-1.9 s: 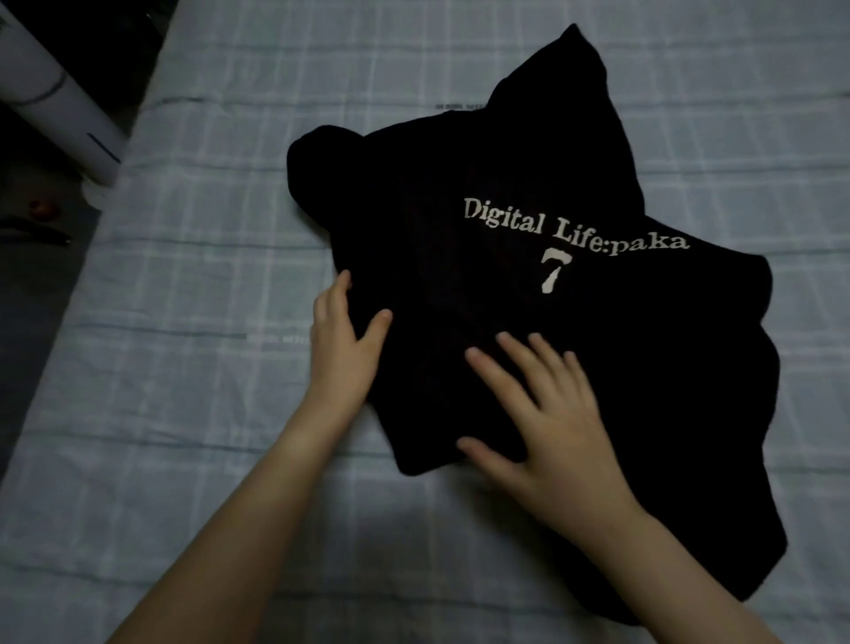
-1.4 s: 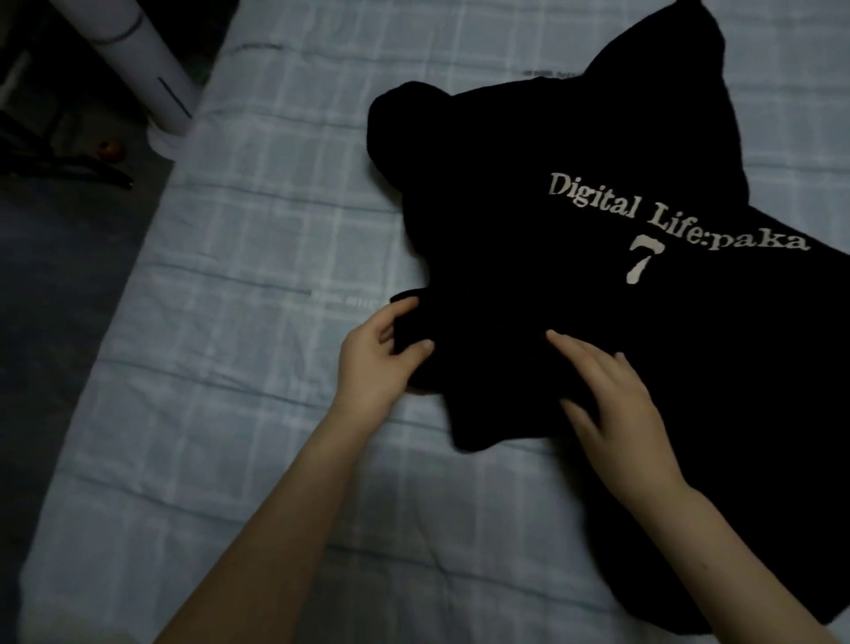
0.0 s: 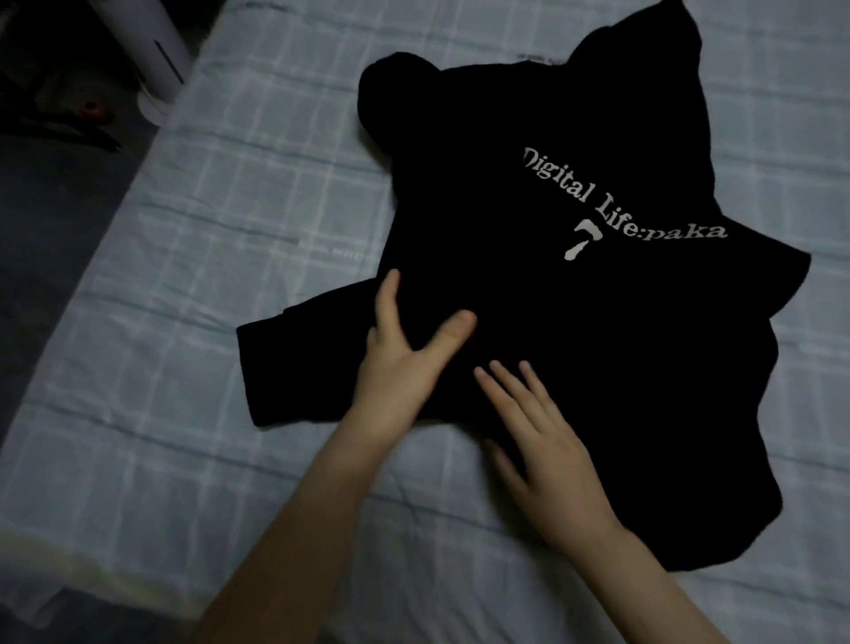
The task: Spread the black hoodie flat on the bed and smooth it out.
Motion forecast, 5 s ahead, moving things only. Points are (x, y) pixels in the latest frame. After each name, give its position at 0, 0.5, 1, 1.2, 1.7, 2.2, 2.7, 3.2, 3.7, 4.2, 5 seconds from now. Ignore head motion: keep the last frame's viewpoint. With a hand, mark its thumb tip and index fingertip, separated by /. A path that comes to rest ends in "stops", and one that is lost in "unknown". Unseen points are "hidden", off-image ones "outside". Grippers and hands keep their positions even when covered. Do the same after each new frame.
black hoodie with white lettering: (571, 285) (494, 358) (494, 351) (498, 353) (499, 353) (549, 331) (555, 352) (576, 338) (487, 340) (542, 320) (688, 364)
left hand: (465, 322)/(404, 274) (312, 463)/(285, 386) (318, 421)/(297, 355) (317, 423)/(296, 357) (424, 396)/(408, 318) (741, 364)/(736, 288) (654, 408)/(660, 367) (734, 331)/(697, 285) (413, 283)/(412, 257) (539, 321)/(516, 241) (595, 326)/(596, 261)
right hand: (490, 443)/(482, 367) (365, 569)/(353, 493) (534, 469)/(577, 418) (530, 468)/(577, 420) (688, 466)/(712, 418) (776, 416)/(789, 393) (799, 500)/(784, 494) (685, 427)/(703, 345) (647, 364)/(656, 322) (614, 319)/(628, 294) (802, 379)/(782, 340)

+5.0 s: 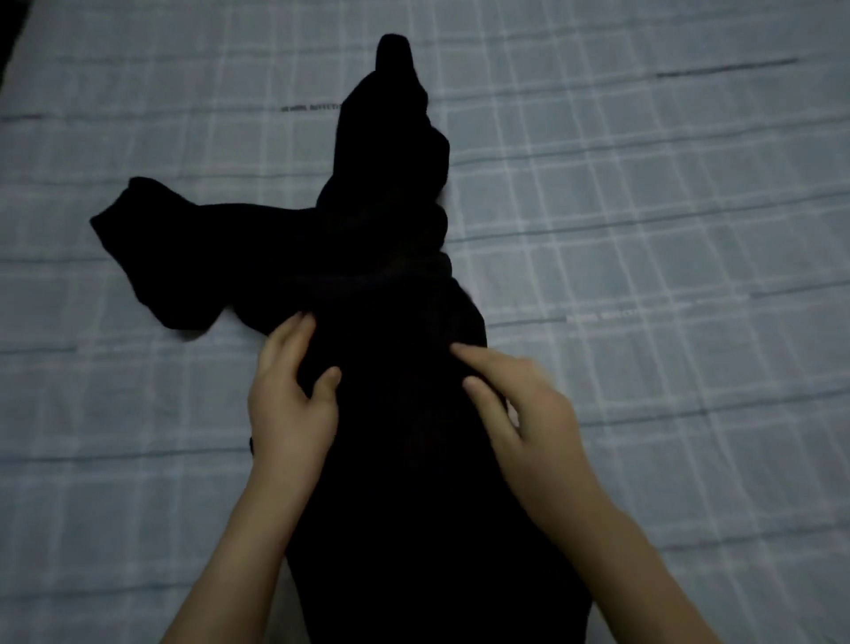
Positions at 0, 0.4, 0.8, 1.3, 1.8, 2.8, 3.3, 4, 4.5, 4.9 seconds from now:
black hoodie with white lettering: (398, 385) (337, 410) (344, 419) (384, 422) (392, 398) (490, 284) (532, 359) (432, 368) (366, 341) (340, 355)
left hand: (330, 367)/(309, 310) (194, 427)/(178, 369) (311, 352)/(293, 291) (409, 352)/(409, 301) (471, 295)/(504, 294) (666, 281)/(667, 249) (518, 312)/(519, 264) (188, 329)/(163, 291) (88, 285)/(48, 234) outside
right hand: (476, 378)/(454, 347) (492, 363)/(483, 332) (414, 354)/(402, 331) (550, 366)/(576, 324) (554, 374)/(611, 339) (680, 291)/(697, 258) (588, 309)/(592, 269) (345, 344)/(349, 302) (306, 338)/(318, 284) (240, 349)/(248, 306)

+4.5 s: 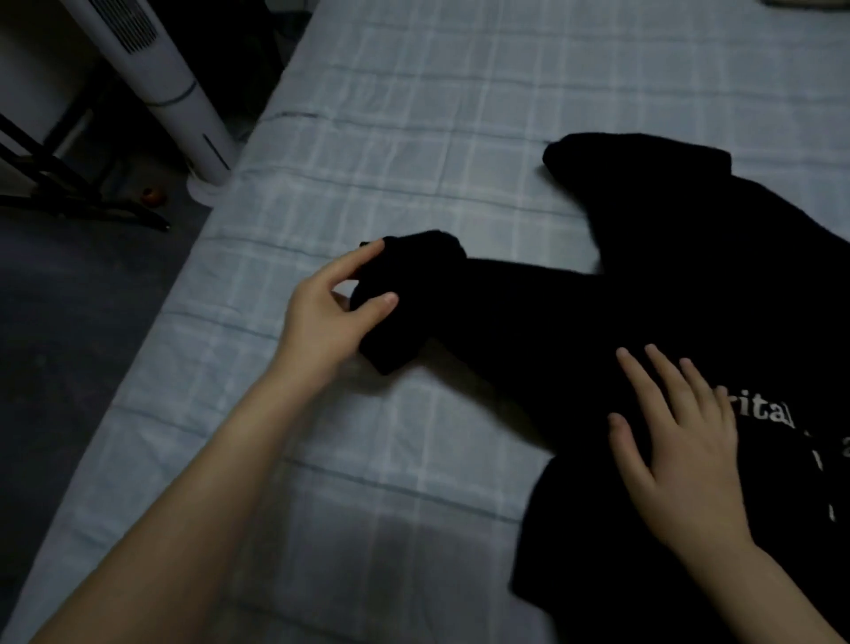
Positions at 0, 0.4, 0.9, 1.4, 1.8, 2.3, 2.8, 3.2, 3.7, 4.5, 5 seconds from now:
black hoodie with white lettering: (757, 458) (652, 445) (578, 429) (448, 380) (709, 490) (822, 573) outside outside outside outside outside
left hand: (389, 296)/(378, 240) (267, 359)/(248, 327) (159, 287)/(119, 230) (157, 376)/(144, 340) (289, 396)/(288, 358) (636, 604)/(558, 518) outside outside outside outside outside
right hand: (618, 414)/(627, 351) (504, 395)/(505, 346) (485, 391)/(493, 341) (326, 377)/(321, 337) (336, 386)/(328, 339) outside/(733, 575) outside outside/(746, 612) outside outside outside

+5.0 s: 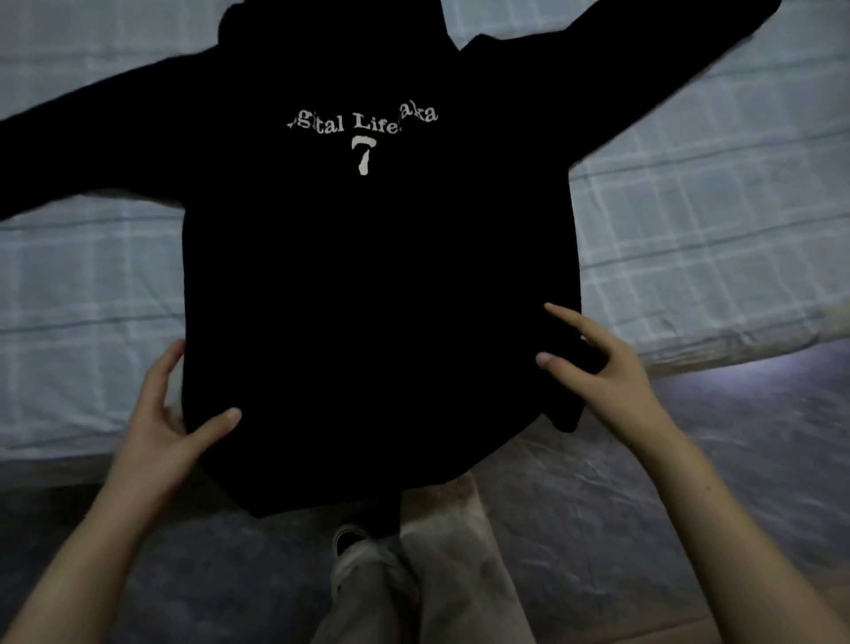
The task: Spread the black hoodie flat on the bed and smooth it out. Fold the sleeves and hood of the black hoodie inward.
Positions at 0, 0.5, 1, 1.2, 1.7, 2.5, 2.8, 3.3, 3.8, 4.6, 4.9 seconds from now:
black hoodie with white lettering: (372, 232) (369, 244) (371, 244) (371, 238) (374, 242) (376, 237) (369, 231) (370, 232) (333, 197) (64, 140) (47, 107)
left hand: (233, 416)/(192, 341) (269, 449)/(233, 387) (216, 424)/(195, 393) (206, 410)/(190, 378) (231, 412)/(199, 368) (197, 329)/(179, 289) (205, 291)/(172, 254) (287, 265)/(276, 224) (293, 272)/(289, 232) outside outside
right hand: (543, 357)/(548, 306) (528, 413)/(547, 334) (572, 398)/(562, 333) (557, 349)/(570, 301) (566, 367)/(570, 321) (569, 291)/(573, 240) (549, 252)/(562, 214) (421, 237)/(422, 197) (233, 178)/(228, 130) (1, 194)/outside (6, 145)/outside

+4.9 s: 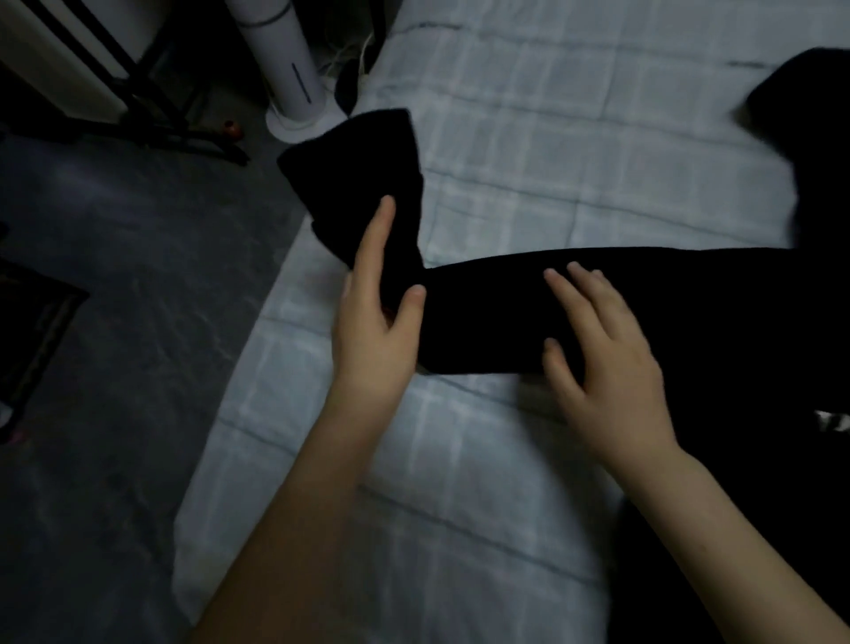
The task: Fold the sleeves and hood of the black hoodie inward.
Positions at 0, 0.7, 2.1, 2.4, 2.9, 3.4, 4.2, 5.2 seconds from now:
black hoodie with white lettering: (757, 412) outside outside outside outside outside outside outside
left hand: (417, 287)/(386, 200) outside outside outside outside outside (801, 443)/(801, 386) outside
right hand: (552, 340)/(555, 272) outside outside outside outside outside outside outside

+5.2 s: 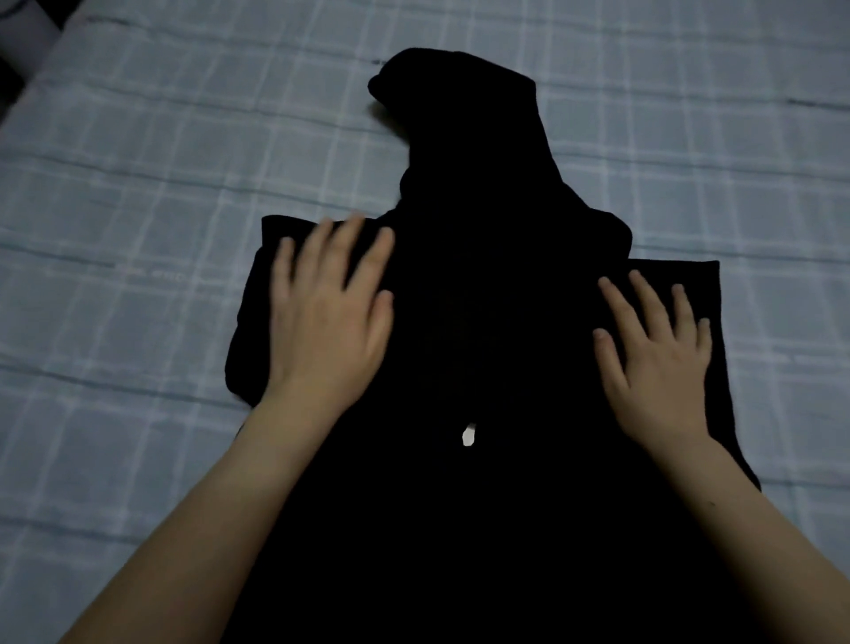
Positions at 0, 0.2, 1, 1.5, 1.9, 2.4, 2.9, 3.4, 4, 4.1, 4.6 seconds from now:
black hoodie with white lettering: (471, 425) (475, 416) (460, 337) (483, 345) (488, 456) (487, 470) (475, 495) (487, 493) (504, 559) (502, 547) (506, 557)
left hand: (378, 292)/(373, 235) (392, 312)/(390, 270) (443, 148)/(419, 111) (436, 113)/(413, 50) (443, 386)/(435, 315) (489, 300)/(484, 252) (482, 338)/(478, 295) (404, 617)/(404, 544) outside outside/(310, 635) outside
right hand: (600, 333)/(605, 285) (598, 336)/(593, 295) (499, 176)/(512, 120) (574, 131)/(567, 67) (602, 412)/(581, 363) (531, 283)/(527, 241) (513, 344)/(512, 300) (543, 624)/(548, 550) outside outside outside

